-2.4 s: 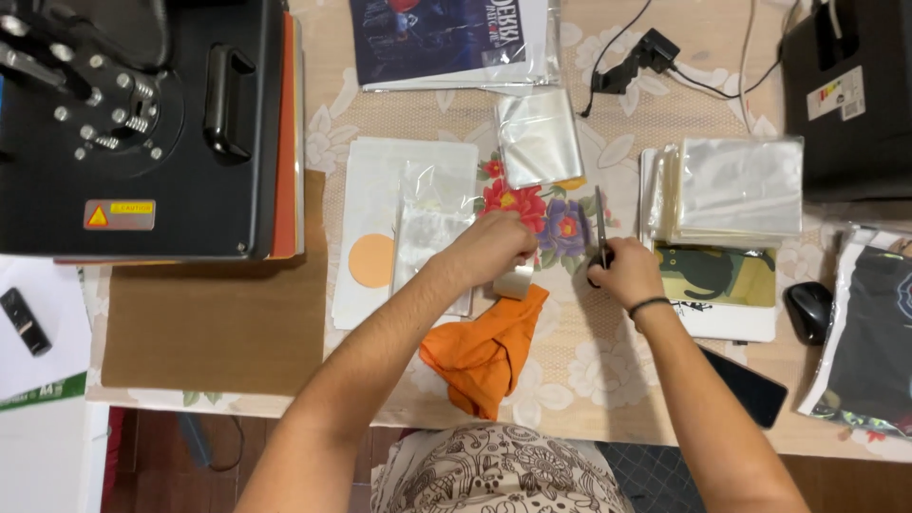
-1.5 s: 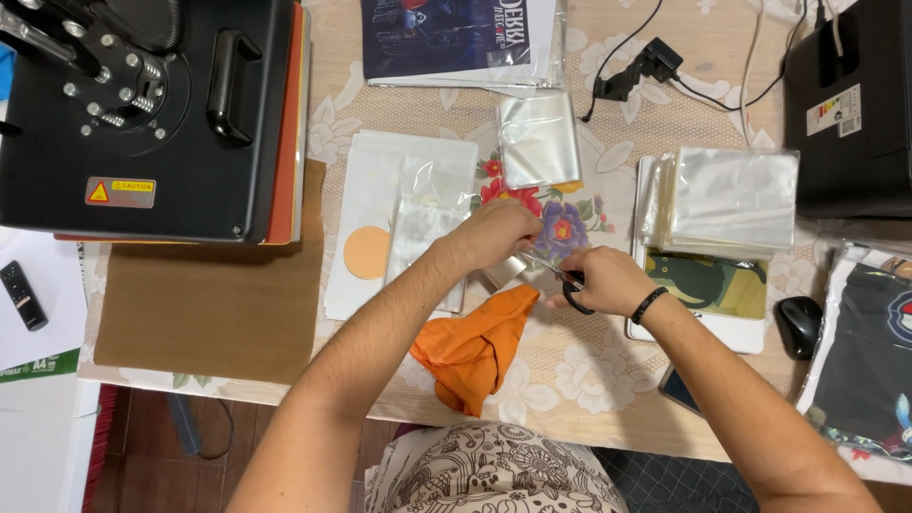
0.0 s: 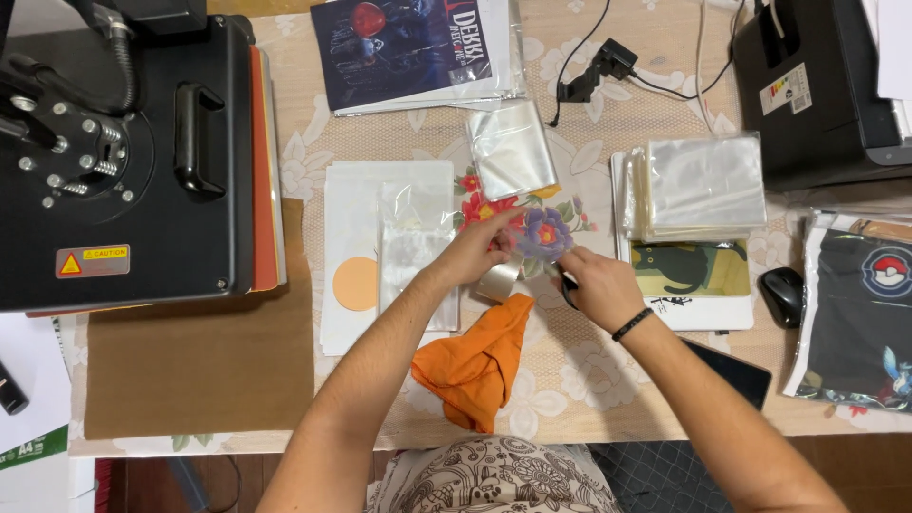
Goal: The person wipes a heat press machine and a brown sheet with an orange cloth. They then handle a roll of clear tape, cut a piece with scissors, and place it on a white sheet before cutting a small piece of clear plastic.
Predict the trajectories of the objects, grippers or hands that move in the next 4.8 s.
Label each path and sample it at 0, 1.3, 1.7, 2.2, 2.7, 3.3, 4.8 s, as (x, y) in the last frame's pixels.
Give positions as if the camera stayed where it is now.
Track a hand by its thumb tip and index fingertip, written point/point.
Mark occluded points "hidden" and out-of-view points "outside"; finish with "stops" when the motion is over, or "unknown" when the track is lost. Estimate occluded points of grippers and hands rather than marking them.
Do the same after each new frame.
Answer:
black-handled scissors: (559, 268) (555, 267) (555, 267) (555, 267) (556, 264) (554, 253) (503, 429)
roll of clear tape: (499, 281) (486, 278) (498, 280) (591, 306) (583, 353) stops
piece of clear tape: hidden (494, 249) (501, 252) (481, 262) (472, 313) (442, 328) (436, 370)
left hand: (511, 263)/(529, 208) (503, 263)/(496, 201) (501, 260)/(487, 201) (473, 259)/(482, 242) (459, 313)/(482, 299) (441, 339)/(449, 313) (431, 381)/(454, 361)
right hand: (559, 287)/(568, 275) (510, 259)/(511, 259) (502, 273)/(511, 265) (562, 322)/(570, 322) (555, 277)/(569, 261) (548, 261)/(569, 246) (513, 479)/(521, 435)

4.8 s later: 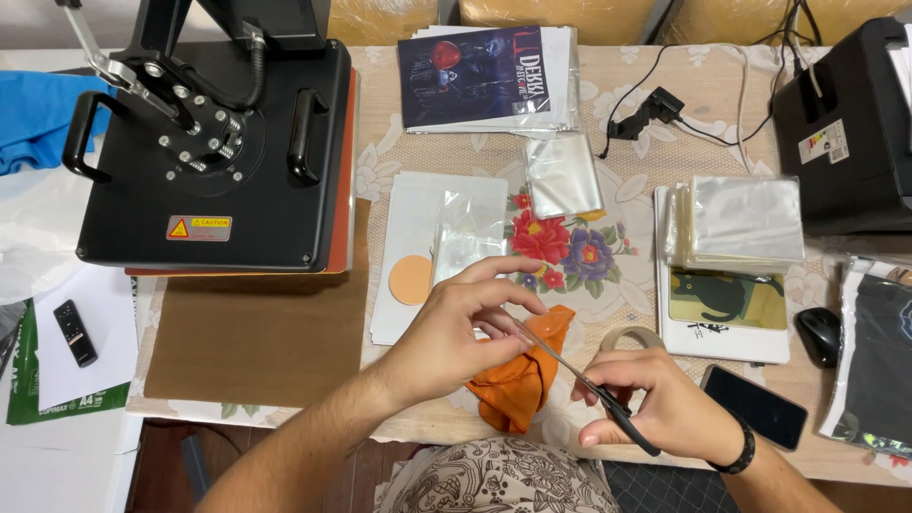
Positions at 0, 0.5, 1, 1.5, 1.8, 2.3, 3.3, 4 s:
black-handled scissors: (584, 379) (588, 376) (643, 340) (596, 298) (576, 294) (589, 297) stops
piece of clear tape: (524, 328) (529, 326) (519, 309) (512, 316) (500, 330) (497, 341) hidden hidden
left hand: (518, 338)/(542, 320) (523, 340)/(545, 319) (515, 316)/(545, 293) (497, 313)/(518, 259) (485, 326)/(487, 266) (481, 349)/(481, 295) (448, 248)/(411, 204) (452, 242)/(399, 198)
right hand: (580, 439)/(583, 407) (579, 435)/(585, 404) (595, 372)/(616, 350) (541, 325)/(572, 318) (569, 307)/(580, 285) (521, 337)/(513, 309) (519, 237)/(542, 210) (509, 242)/(532, 212)

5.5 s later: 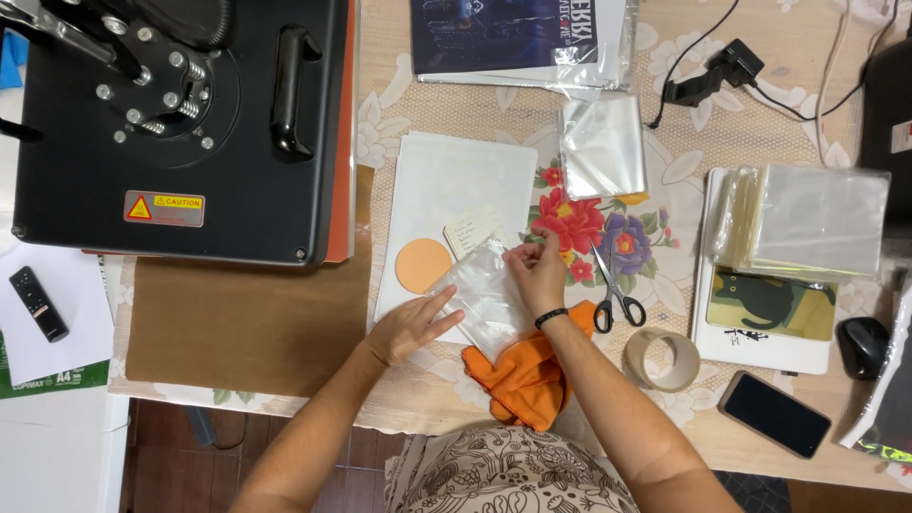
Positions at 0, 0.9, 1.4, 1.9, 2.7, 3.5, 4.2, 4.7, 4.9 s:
pack of clear plastic sleeves: (489, 299) (504, 271) (509, 273) (510, 273) (512, 268) (513, 266) (517, 272) (683, 263) (837, 229)
left hand: (436, 317)/(466, 317) (480, 294)/(484, 237) (485, 302)/(507, 248) (484, 305)/(509, 242) (483, 306)/(508, 240) (483, 306)/(509, 241) (486, 309)/(510, 245) (497, 284)/(464, 222) (529, 288)/(531, 277)
right hand: (507, 255)/(534, 231) (488, 235)/(508, 192) (543, 232)/(542, 232) (505, 272)/(504, 273) (497, 275)/(500, 268) (491, 274)/(500, 276) (534, 267)/(567, 249) (744, 277)/(769, 266) (887, 256)/(897, 247)

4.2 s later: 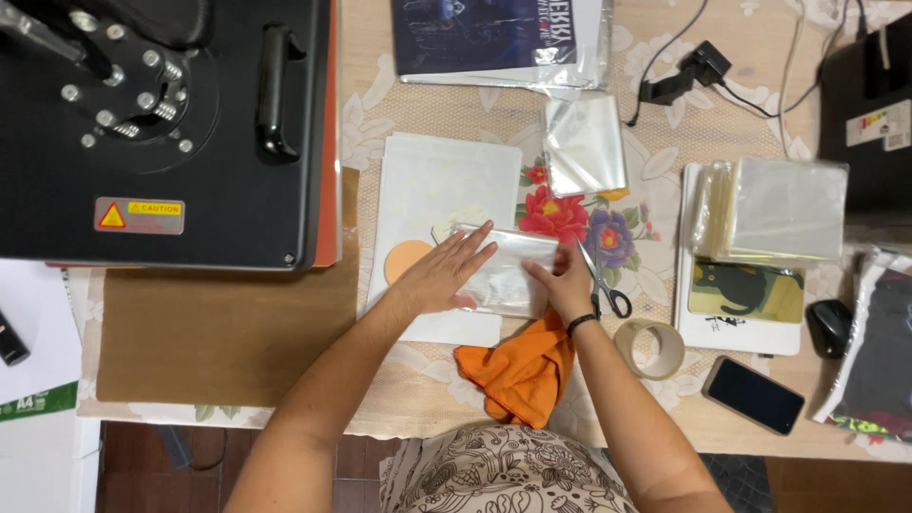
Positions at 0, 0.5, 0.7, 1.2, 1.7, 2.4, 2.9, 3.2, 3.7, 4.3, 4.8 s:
pack of clear plastic sleeves: (507, 271) (664, 256) (806, 219) (820, 217) stops
piece of clear tape: hidden hidden hidden (617, 284) (607, 287) (607, 307) (603, 289) (607, 291) (616, 291) (615, 293) (637, 287)
left hand: (478, 309)/(500, 243) (493, 282)/(459, 222) (525, 285)/(526, 274) (617, 291)/(617, 276) (604, 316)/(602, 284) (609, 324)/(603, 293) (590, 289)/(569, 266) (599, 294)/(591, 288) (605, 299)/(596, 294) (601, 296)/(596, 289) (625, 294)/(619, 282)
right hand: (524, 265)/(555, 246) (723, 267)/(745, 256) (851, 242)/(858, 234) (700, 261)/(720, 248) (610, 296)/(612, 288) (613, 303)/(615, 272) (616, 299)/(619, 290) (625, 298)/(627, 285) (599, 295)/(605, 267) (590, 311)/(599, 276) (597, 309)/(609, 291)

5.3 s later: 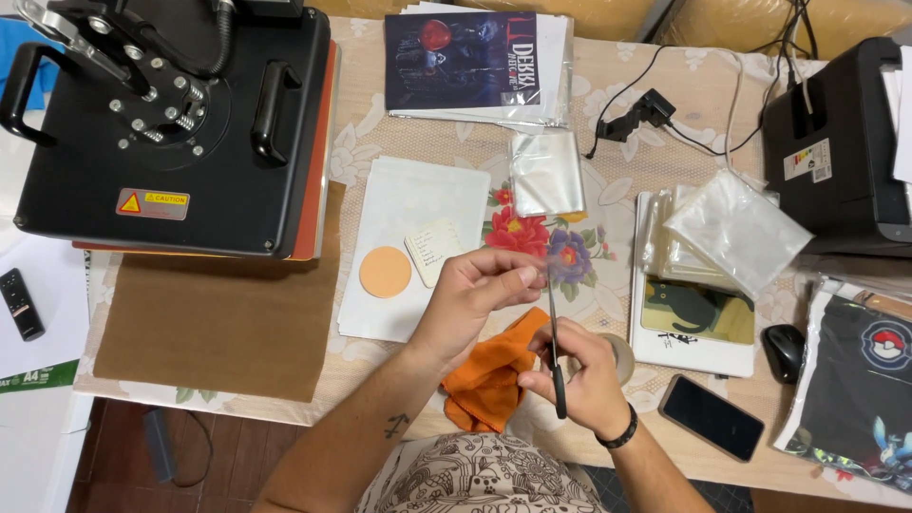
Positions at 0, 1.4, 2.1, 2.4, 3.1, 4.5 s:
black-handled scissors: (554, 346) (552, 337) (541, 323) (555, 277) (563, 264) (563, 264)
piece of clear tape: (547, 268) (539, 277) (524, 274) (531, 264) (527, 283) (572, 311)
left hand: (532, 274)/(538, 268) (524, 282)/(527, 279) (525, 266)/(502, 217) (529, 265)/(492, 207) (524, 291)/(490, 218) (558, 312)/(518, 214)
right hand: (522, 381)/(532, 356) (514, 369)/(537, 364) (526, 349)/(552, 334) (559, 305)/(563, 281) (530, 286)/(530, 288) (581, 312)/(577, 320)

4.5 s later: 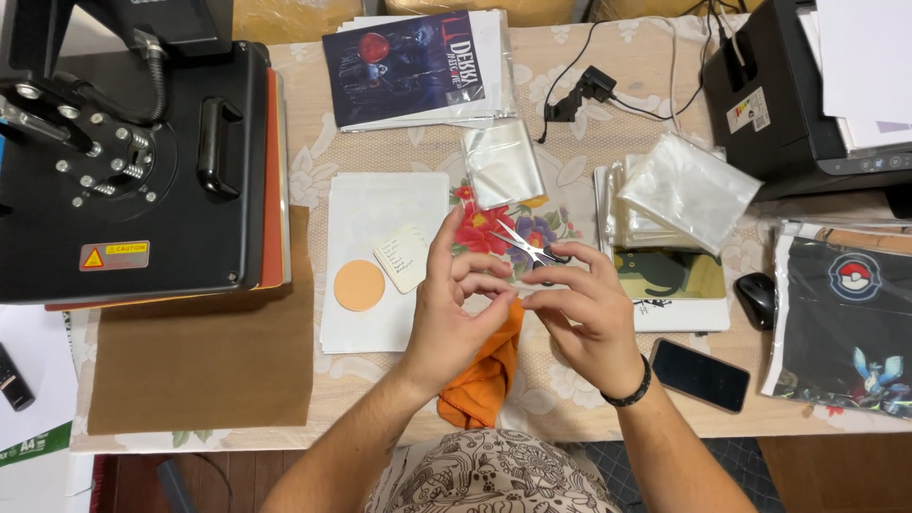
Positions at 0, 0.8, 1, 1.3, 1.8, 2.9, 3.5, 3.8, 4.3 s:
piece of clear tape: (519, 296) (537, 277) (548, 275) (573, 300) (574, 317) (560, 293) (527, 286) hidden hidden
left hand: (507, 299)/(453, 210) (536, 288)/(478, 229) (546, 273)/(524, 244) (569, 302)/(553, 233) (574, 319)/(575, 292) (537, 297)/(550, 287) (519, 296)/(532, 277) (488, 272)/(471, 231) (461, 141)/(452, 142)
right hand: (527, 295)/(523, 304) (542, 275)/(547, 267) (549, 277)/(547, 265) (571, 300)/(577, 265) (567, 317)/(554, 320) (578, 297)/(570, 284) (532, 287)/(529, 275) (526, 227)/(534, 219) (515, 141)/(541, 125)

